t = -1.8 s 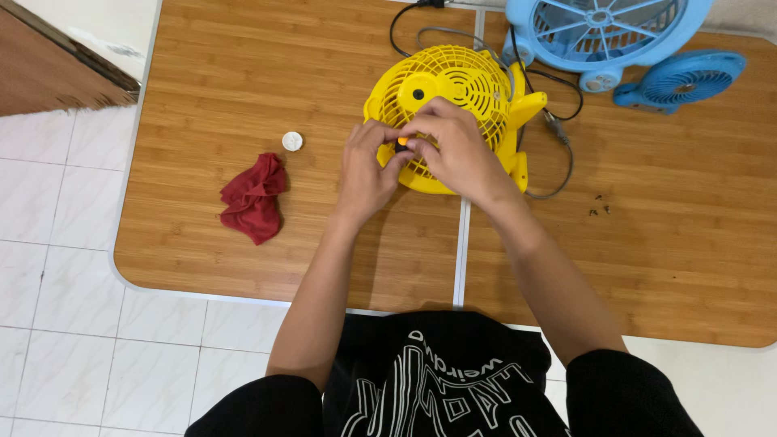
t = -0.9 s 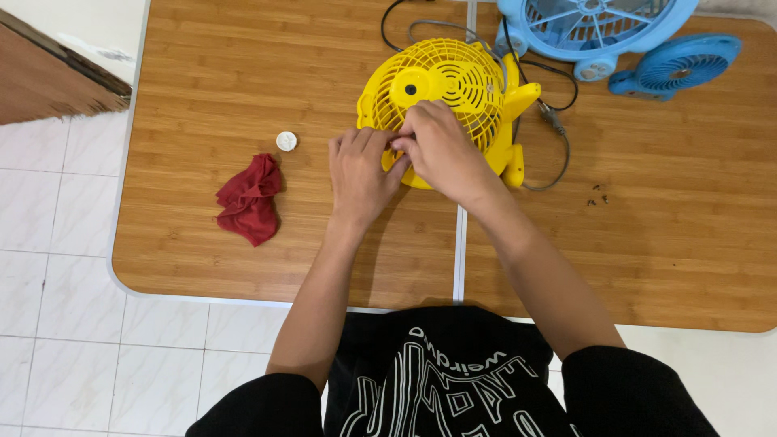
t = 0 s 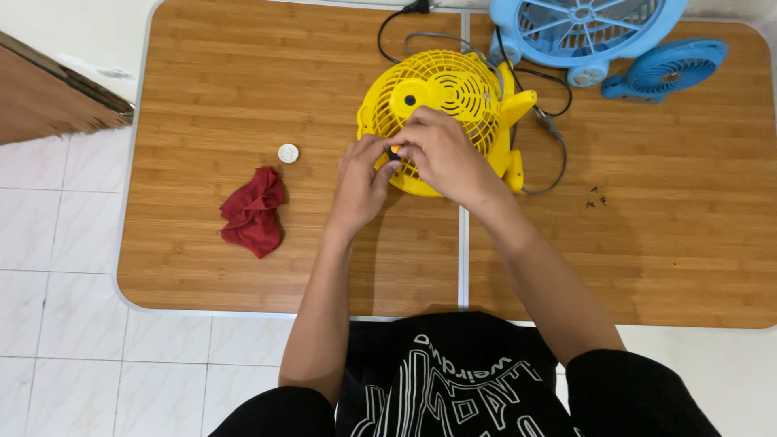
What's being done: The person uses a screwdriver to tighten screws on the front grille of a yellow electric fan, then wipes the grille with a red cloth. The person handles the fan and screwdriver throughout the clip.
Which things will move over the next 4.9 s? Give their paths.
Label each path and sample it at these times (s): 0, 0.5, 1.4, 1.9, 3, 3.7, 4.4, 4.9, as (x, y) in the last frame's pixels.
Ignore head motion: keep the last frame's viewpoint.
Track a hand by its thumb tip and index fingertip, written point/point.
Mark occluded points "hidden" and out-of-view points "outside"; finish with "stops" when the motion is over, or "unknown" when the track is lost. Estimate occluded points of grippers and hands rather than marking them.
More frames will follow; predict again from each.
black and orange screwdriver: (395, 153) (397, 152) (397, 157) (400, 155) (397, 162) (521, 131) (628, 175) (628, 177)
left hand: (397, 165)/(398, 142) (403, 161)/(390, 145) (406, 172)/(393, 148) (408, 163)/(393, 153) (408, 168)/(397, 152) (525, 145)/(517, 118) (630, 181)/(632, 160) (628, 184)/(631, 164)
right hand: (402, 151)/(393, 142) (397, 155)/(402, 146) (399, 156)/(410, 150) (406, 158)/(395, 149) (394, 157)/(409, 152) (538, 142)/(538, 143) (639, 208)/(642, 200) (632, 205)/(642, 203)

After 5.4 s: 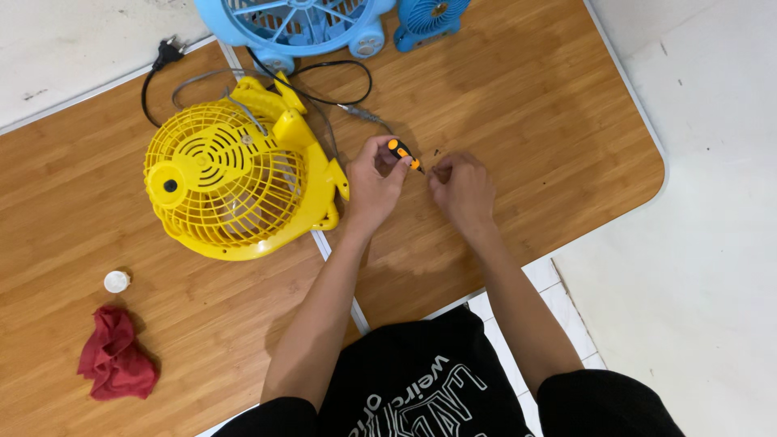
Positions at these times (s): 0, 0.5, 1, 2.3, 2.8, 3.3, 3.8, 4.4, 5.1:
black and orange screwdriver: (404, 154) (394, 151) (337, 160) (72, 265) (42, 259) (71, 250) (81, 250) (84, 252) (92, 257)
small black screw: (429, 174) (428, 172) (391, 172) (170, 247) hidden hidden hidden hidden hidden
left hand: (408, 158)/(397, 140) (399, 155)/(386, 136) (341, 167)/(321, 142) (83, 268)/(40, 254) (60, 261)/(21, 252) (84, 251)/(50, 243) (93, 253)/(64, 242) (111, 254)/(85, 239) (118, 259)/(78, 243)
right hand: (431, 174)/(442, 171) (430, 170)/(433, 168) (397, 177)/(408, 164) (183, 248)/(174, 233) (107, 258)/(69, 242) (120, 245)/(102, 235) (125, 239)/(110, 233) (71, 255)/(52, 249) (84, 256)/(84, 243)

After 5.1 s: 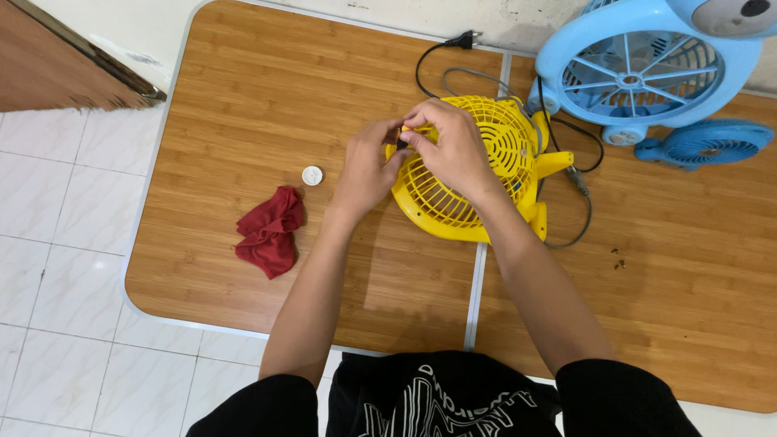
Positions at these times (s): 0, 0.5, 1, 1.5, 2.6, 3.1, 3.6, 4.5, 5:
right hand: (404, 135)/(413, 126) (403, 139)/(403, 127) (403, 143)/(416, 134) (403, 140)/(402, 129) (403, 141)/(397, 133) (399, 142)/(402, 131) (397, 144)/(405, 132) (395, 146)/(418, 139) (402, 144)/(403, 133)

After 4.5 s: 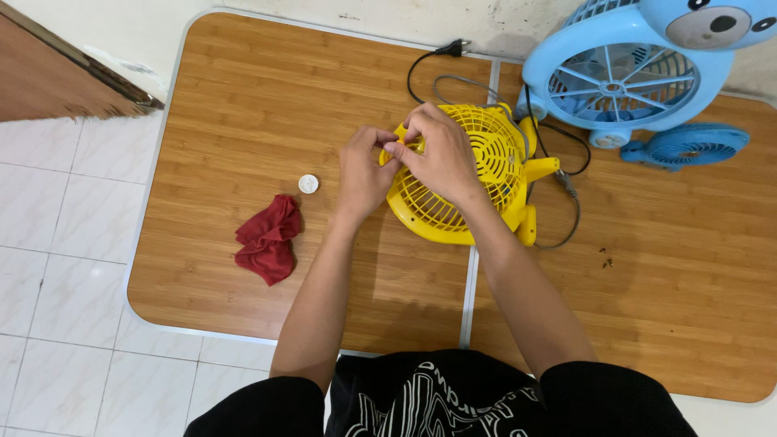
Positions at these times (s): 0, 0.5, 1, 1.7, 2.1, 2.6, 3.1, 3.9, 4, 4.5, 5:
right hand: (388, 149)/(411, 142) (395, 147)/(396, 137) (392, 149)/(407, 138) (397, 145)/(396, 138) (391, 148)/(407, 138) (394, 143)/(396, 136) (392, 148)/(405, 139) (394, 145)/(385, 138) (393, 146)/(382, 138) (394, 144)/(402, 137) (391, 141)/(405, 135)

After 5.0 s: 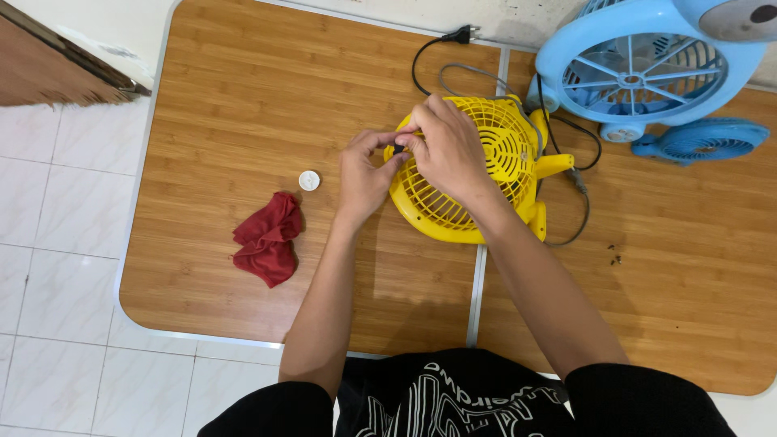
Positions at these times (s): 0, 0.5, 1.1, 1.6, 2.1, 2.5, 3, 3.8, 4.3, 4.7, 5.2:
black and orange screwdriver: (399, 147) (393, 143) (477, 176) (465, 182) (436, 176) (417, 154) (421, 150) (440, 135) (647, 203) (636, 226) (623, 222)
yellow electric fan: (466, 169) (466, 169) (467, 171) (469, 179) (456, 159) (449, 152) (458, 149) (471, 155) (487, 143) stops
left hand: (405, 157)/(399, 137) (400, 148)/(393, 134) (476, 191)/(476, 166) (466, 193)/(463, 170) (437, 189)/(432, 167) (417, 169)/(413, 144) (424, 163)/(421, 139) (443, 146)/(441, 125) (650, 216)/(658, 189) (639, 236)/(639, 217) (627, 233)/(626, 213)
right hand: (398, 139)/(412, 132) (396, 131)/(402, 120) (546, 156)/(550, 141) (544, 185)/(545, 172) (492, 203)/(501, 190) (492, 186)/(495, 178) (505, 175)/(526, 134) (526, 185)/(552, 155) (629, 216)/(634, 200) (644, 249)/(649, 246) (636, 243)/(636, 244)

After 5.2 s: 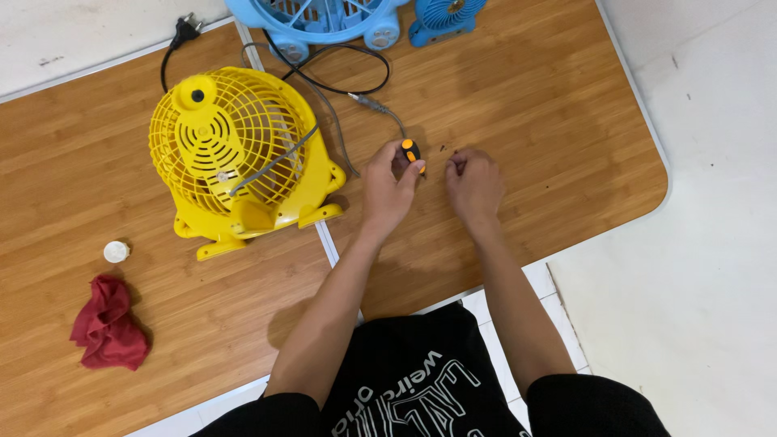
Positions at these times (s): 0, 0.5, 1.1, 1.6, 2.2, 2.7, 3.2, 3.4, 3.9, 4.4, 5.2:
black and orange screwdriver: (413, 154) (406, 154) (397, 151) (310, 154) (284, 181) (289, 184) (301, 191) (305, 192) (307, 196) (309, 200) (318, 203)
small black screw: hidden hidden (438, 145) (353, 183) (325, 198) (322, 204) (328, 206) hidden hidden hidden hidden
left hand: (422, 162)/(410, 144) (416, 160)/(407, 146) (407, 157)/(394, 138) (319, 160)/(288, 126) (299, 188)/(267, 157) (303, 193)/(278, 161) (311, 201)/(294, 171) (313, 203)/(299, 174) (316, 206)/(302, 180) (317, 210)/(307, 186) (324, 212)/(313, 201)
right hand: (450, 161)/(453, 161) (442, 155)/(448, 147) (435, 143)/(441, 140) (351, 184)/(355, 169) (326, 201)/(329, 184) (327, 208)/(328, 188) (328, 212)/(328, 191) (328, 212)/(326, 193) (328, 213)/(327, 196) (335, 211)/(321, 196) (329, 212)/(314, 193)

